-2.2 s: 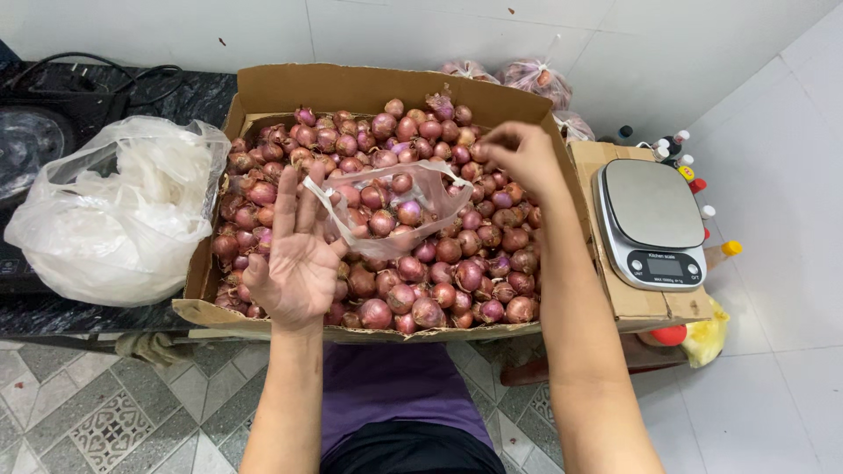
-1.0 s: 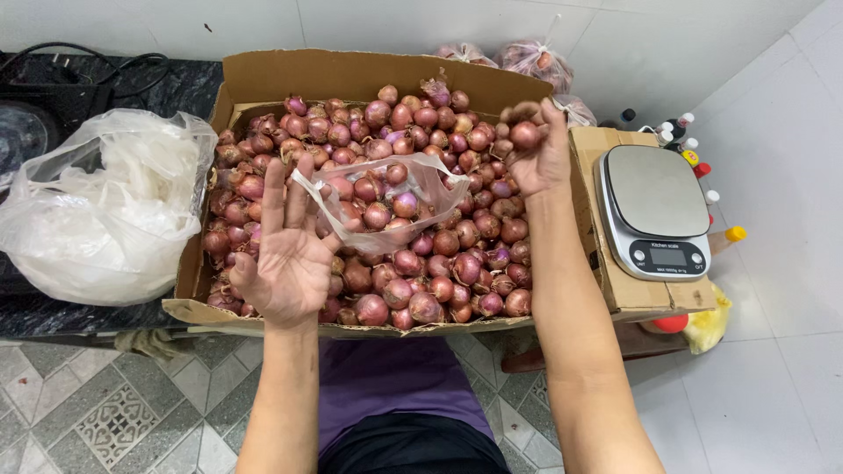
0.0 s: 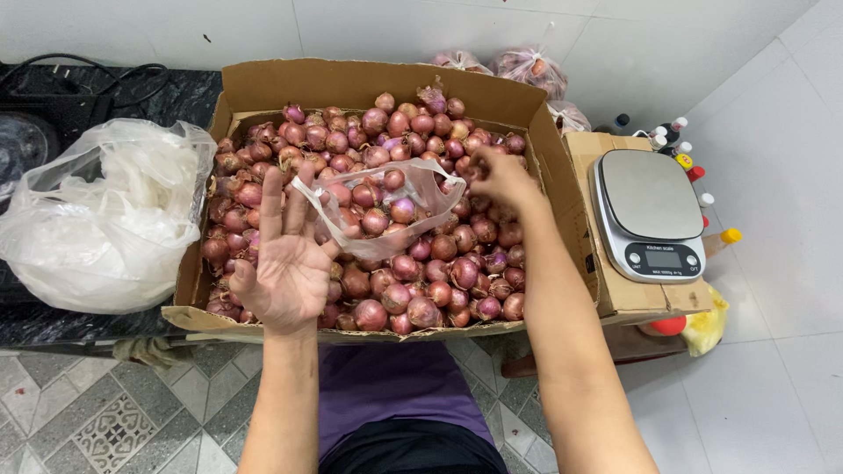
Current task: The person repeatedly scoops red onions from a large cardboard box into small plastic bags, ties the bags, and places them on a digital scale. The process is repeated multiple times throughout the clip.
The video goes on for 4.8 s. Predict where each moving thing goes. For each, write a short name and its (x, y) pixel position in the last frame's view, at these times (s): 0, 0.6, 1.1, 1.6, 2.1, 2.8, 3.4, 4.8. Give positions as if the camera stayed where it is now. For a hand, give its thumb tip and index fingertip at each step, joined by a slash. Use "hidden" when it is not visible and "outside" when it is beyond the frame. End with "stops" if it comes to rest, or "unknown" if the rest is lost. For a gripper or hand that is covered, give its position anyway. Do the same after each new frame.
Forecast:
small translucent mesh bag: (382, 208) (386, 206) (384, 207) (382, 209) (364, 220) (367, 209) (359, 215) (375, 207)
handful of red onions: hidden hidden hidden (526, 166) (403, 199) (407, 195) (394, 200) hidden
right hand: (470, 187)/(470, 161) (478, 186)/(489, 171) (483, 193)/(516, 163) (509, 144)/(513, 148) (379, 174)/(375, 179) (395, 189)/(420, 174) (385, 199)/(377, 185) (410, 111)/(403, 105)

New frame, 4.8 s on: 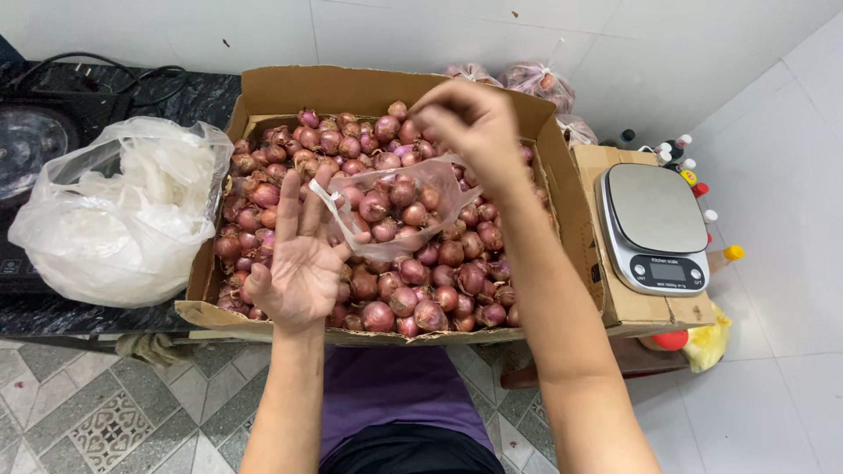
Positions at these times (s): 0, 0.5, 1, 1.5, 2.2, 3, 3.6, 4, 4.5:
handful of red onions: hidden hidden (488, 144) (488, 148) (489, 153) (500, 130) (515, 99) (382, 212) (387, 202)
right hand: (430, 118)/(423, 112) (477, 163)/(483, 140) (479, 145)/(485, 130) (494, 123)/(493, 137) (473, 153)/(480, 141) (464, 157)/(464, 150) (533, 74)/(506, 64) (390, 234)/(375, 199) (406, 214)/(386, 183)

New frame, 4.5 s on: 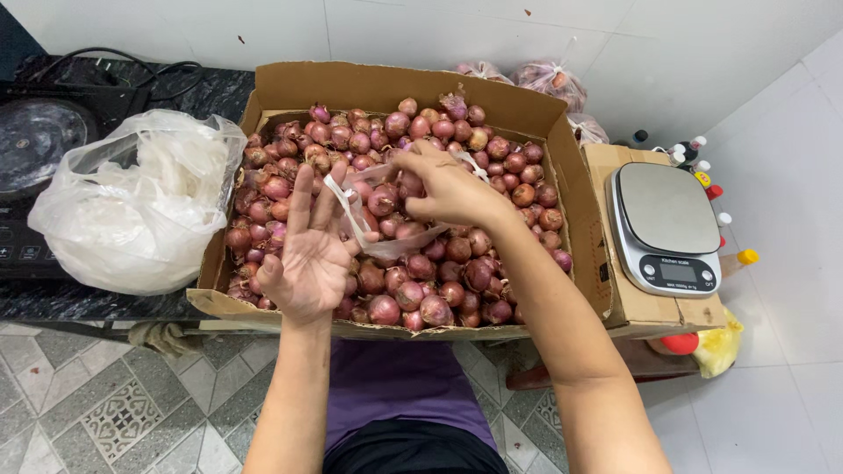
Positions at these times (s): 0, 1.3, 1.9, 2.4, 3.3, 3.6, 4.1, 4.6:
small translucent mesh bag: (398, 211) (403, 215) (405, 209) (408, 207) (413, 206) stops
handful of red onions: hidden hidden hidden hidden (552, 119) (536, 149) (513, 160) hidden
right hand: (414, 207)/(395, 176) (394, 207)/(379, 186) (470, 127)/(469, 117) (505, 163)/(508, 148) (565, 122)/(559, 113) (527, 147)/(532, 141) (494, 170)/(512, 151) (502, 148)/(511, 129)

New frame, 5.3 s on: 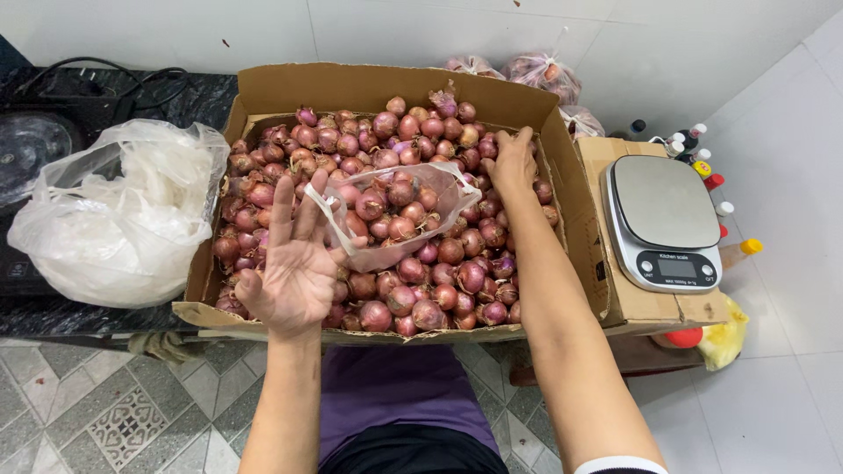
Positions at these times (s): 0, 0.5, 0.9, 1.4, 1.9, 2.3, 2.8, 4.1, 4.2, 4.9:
small translucent mesh bag: (393, 215) (393, 217) (383, 222) (381, 215) (378, 221) (375, 222) (375, 220) (390, 210) stops
handful of red onions: hidden (492, 120) (389, 218) (420, 196) (430, 182) (377, 197) (413, 194) hidden hidden hidden
right hand: (487, 166)/(498, 140) (507, 93)/(486, 99) (394, 238)/(385, 203) (422, 201)/(434, 164) (425, 197)/(405, 177) (385, 209)/(366, 176) (412, 172)/(399, 164) (508, 214)/(521, 196) (504, 219)/(519, 201) (496, 163)/(489, 149)

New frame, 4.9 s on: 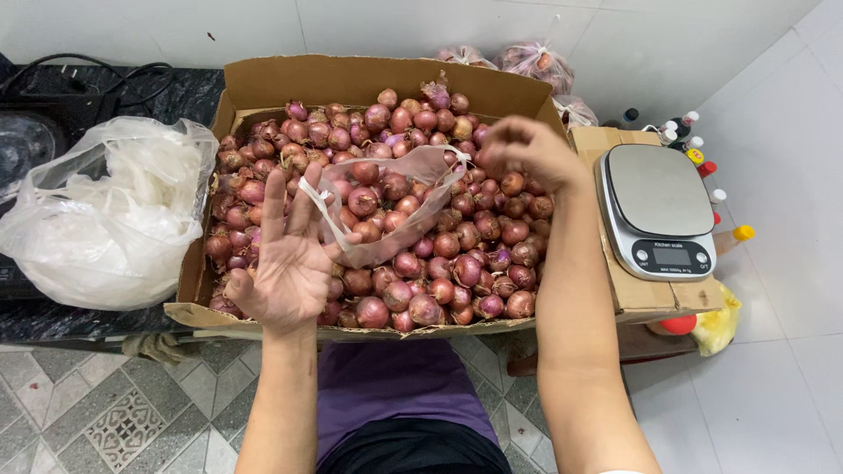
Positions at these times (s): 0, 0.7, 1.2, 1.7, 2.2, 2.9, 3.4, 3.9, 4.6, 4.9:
small translucent mesh bag: (385, 205) (386, 201) (386, 206) (387, 208) (385, 206) (371, 212) stops
handful of red onions: (497, 158) (491, 179) (487, 194) hidden hidden (421, 164) (386, 225) (392, 183) (407, 191) (393, 186)
left hand: (236, 276)/(278, 171) (237, 275)/(281, 170) (236, 278)/(282, 174) (236, 278)/(282, 173) (231, 280)/(280, 172) (234, 285)/(288, 176) (227, 287)/(282, 175) (220, 287)/(275, 177) stops
right hand: (491, 153)/(484, 138) (493, 233)/(485, 213) (481, 203)/(467, 182) (494, 206)/(509, 188) (503, 229)/(516, 202) (413, 180)/(398, 157) (395, 248)/(382, 206) (386, 196)/(367, 165) (384, 150)/(377, 152) (398, 165)/(390, 161)

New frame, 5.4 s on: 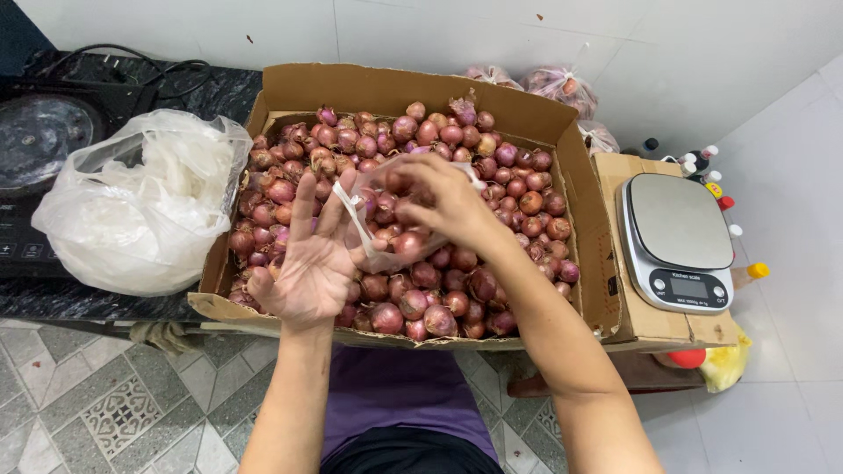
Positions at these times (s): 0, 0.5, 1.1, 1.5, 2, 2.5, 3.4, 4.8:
handful of red and yellowish onions: hidden hidden hidden (474, 110) hidden hidden (465, 144) (391, 215)
right hand: (401, 210)/(396, 168) (478, 115)/(476, 97) (452, 156)/(445, 121) (469, 121)/(477, 93) (505, 122)/(503, 119) (477, 164)/(487, 131) (466, 166)/(446, 136) (385, 237)/(373, 213)

